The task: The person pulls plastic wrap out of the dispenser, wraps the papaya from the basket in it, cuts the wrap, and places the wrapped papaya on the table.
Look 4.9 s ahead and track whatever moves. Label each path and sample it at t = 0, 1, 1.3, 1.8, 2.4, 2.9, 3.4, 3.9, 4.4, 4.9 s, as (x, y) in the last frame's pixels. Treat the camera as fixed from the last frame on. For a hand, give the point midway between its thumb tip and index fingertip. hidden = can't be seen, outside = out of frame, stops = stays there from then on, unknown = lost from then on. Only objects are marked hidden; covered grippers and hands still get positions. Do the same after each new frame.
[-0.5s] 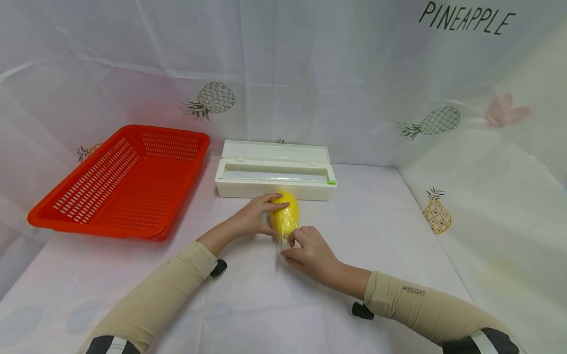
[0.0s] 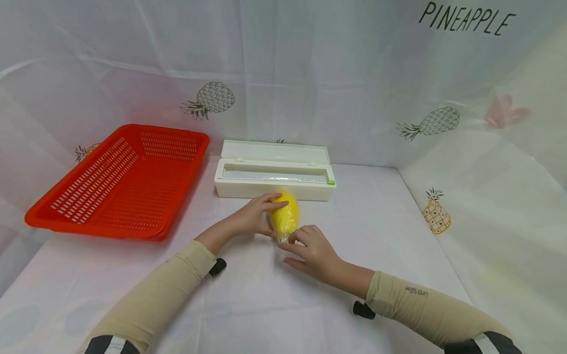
left hand: (283, 221) (286, 219) (287, 217) (288, 220) (290, 226) (294, 232) (291, 227) (284, 227) (284, 226) (289, 232)
right hand: (283, 258) (282, 261) (284, 257) (294, 237) (298, 230) stops

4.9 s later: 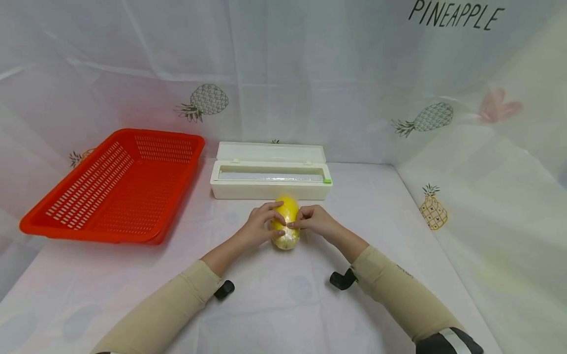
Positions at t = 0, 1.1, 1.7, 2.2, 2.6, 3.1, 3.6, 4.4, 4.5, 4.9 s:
yellow papaya in plastic wrap: (285, 222) (282, 222) (280, 222) (279, 222) (276, 220) (272, 220) (265, 224) (259, 237) stops
left hand: (286, 232) (284, 232) (282, 230) (279, 231) (265, 204) (262, 187) (256, 202) (241, 233) (241, 235) (247, 235)
right hand: (294, 227) (292, 235) (289, 238) (289, 234) (288, 233) (285, 234) (282, 234) stops

